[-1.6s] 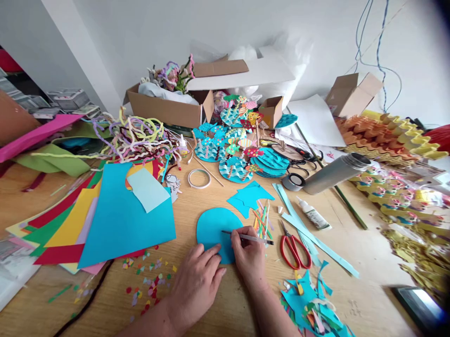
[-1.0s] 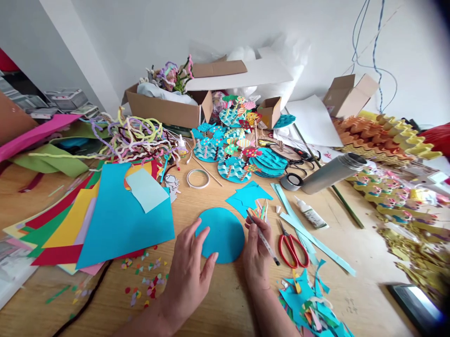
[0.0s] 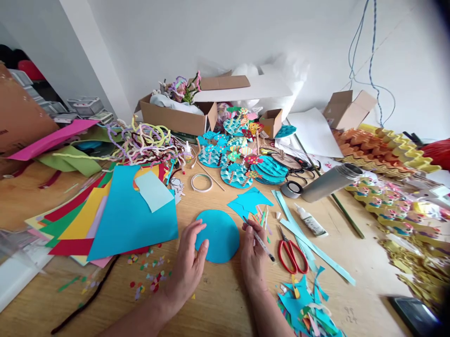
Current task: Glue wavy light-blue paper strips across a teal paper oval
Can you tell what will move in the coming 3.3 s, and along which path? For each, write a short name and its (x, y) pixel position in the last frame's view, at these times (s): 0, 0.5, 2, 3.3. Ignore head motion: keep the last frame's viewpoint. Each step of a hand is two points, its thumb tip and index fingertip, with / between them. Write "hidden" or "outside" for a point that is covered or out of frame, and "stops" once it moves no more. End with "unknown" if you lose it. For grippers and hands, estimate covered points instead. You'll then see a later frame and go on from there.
clear pen with black tip: (259, 240) (243, 243) (241, 242) (256, 242)
left hand: (205, 240)/(209, 227) (217, 258)/(221, 246) (216, 259)/(221, 247) (202, 238)/(200, 219)
right hand: (250, 228)/(248, 223) (226, 235)/(228, 240) (226, 233)/(227, 239) (253, 229)/(247, 224)

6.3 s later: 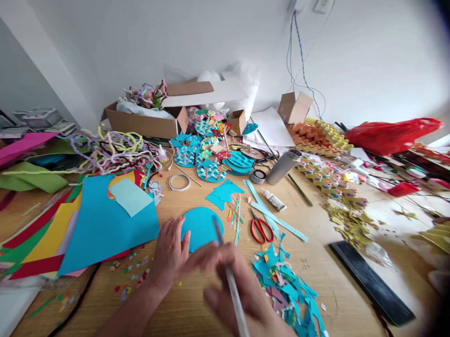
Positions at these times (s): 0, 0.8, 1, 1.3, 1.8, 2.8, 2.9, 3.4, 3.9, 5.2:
clear pen with black tip: (231, 279) (222, 234) (222, 234) (223, 234) (223, 234) (233, 264) (234, 276) (233, 284) stops
left hand: (188, 231)/(186, 217) (185, 235)/(188, 224) (185, 236)/(187, 225) (186, 235)/(188, 226) (185, 236)/(188, 226) (185, 244)/(193, 226) stops
right hand: (208, 306)/(200, 288) (221, 230)/(218, 227) (221, 231)/(218, 227) (223, 231)/(219, 227) (223, 231)/(218, 227) (239, 268)/(225, 260) (244, 284)/(229, 277) (266, 245)/(256, 240) (289, 225)/(296, 232) (305, 237)/(307, 240)

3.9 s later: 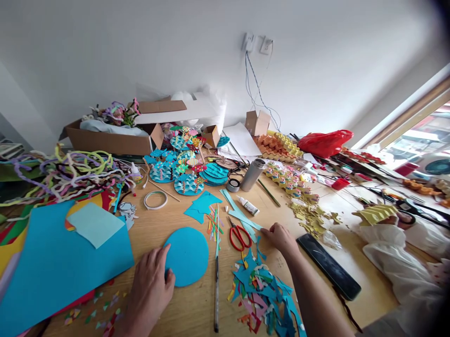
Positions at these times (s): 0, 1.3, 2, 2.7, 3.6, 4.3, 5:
light-blue paper strip: (250, 222) (254, 224) (259, 219) (198, 238) (171, 242) (170, 238) (170, 236)
right hand: (263, 228)/(269, 234) (277, 237)/(279, 239) (264, 227)/(268, 230) (200, 243)/(205, 248) (186, 258)/(173, 252) (187, 256)/(170, 247) (181, 261)/(168, 250)

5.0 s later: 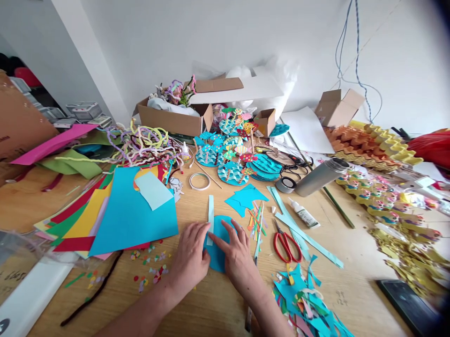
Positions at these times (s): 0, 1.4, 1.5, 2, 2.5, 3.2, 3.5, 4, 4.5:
light-blue paper strip: (309, 240) (309, 240) (306, 233) (307, 234) (287, 226) (234, 225) (234, 226) (230, 223) (229, 222)
left hand: (200, 249)/(213, 226) (203, 250)/(219, 245) stops
right hand: (218, 247)/(208, 232) (326, 245)/(321, 239) (327, 247)/(320, 243) (326, 249)/(321, 252) (284, 241)/(287, 247) (234, 240)/(234, 238) (235, 238)/(235, 225) (231, 241)/(228, 226) (232, 238)/(229, 225)

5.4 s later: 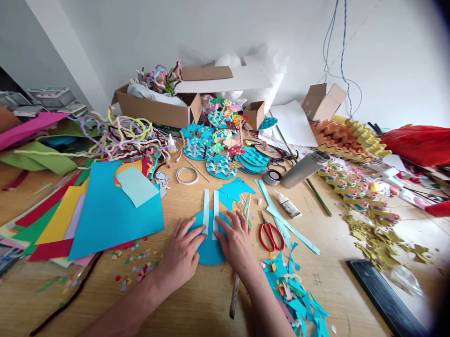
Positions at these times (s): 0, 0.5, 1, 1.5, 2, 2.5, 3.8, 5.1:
light-blue paper strip: (292, 229) (292, 229) (292, 229) (292, 229) (289, 224) (298, 228) (232, 217) (225, 216)
left hand: (192, 248)/(209, 237) (192, 248)/(209, 238) (192, 249)/(209, 238) (192, 246)/(209, 236) (192, 243)/(208, 231) (192, 243)/(209, 232) (190, 243)/(207, 232) (194, 249)/(209, 255)
right hand: (219, 231)/(216, 218) (219, 230)/(216, 218) (219, 230)/(217, 217) (263, 225)/(260, 214) (313, 244)/(309, 244) (322, 246)/(316, 247) (231, 230)/(232, 232) (229, 235)/(225, 222)

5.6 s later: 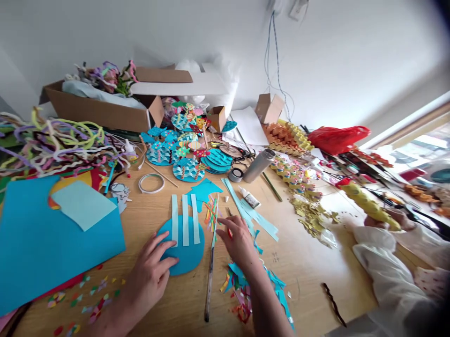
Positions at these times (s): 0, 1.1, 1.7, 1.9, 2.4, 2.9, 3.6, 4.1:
light-blue paper strip: (259, 218) (258, 215) (158, 223) (160, 221) (157, 224) (160, 223) (163, 220) (165, 219)
left hand: (163, 261)/(178, 264) (163, 262)/(180, 263) (140, 245)/(151, 230) (145, 246)/(157, 232) (156, 243)/(162, 235) (162, 243)/(166, 235) (159, 242)/(167, 233) (161, 241)/(168, 231)
right hand: (220, 229)/(217, 219) (255, 216)/(258, 220) (155, 224)/(166, 222) (159, 221)/(167, 220) (182, 218)/(185, 220) (204, 223)/(201, 222) (198, 230)/(190, 224) (202, 227)/(196, 222)

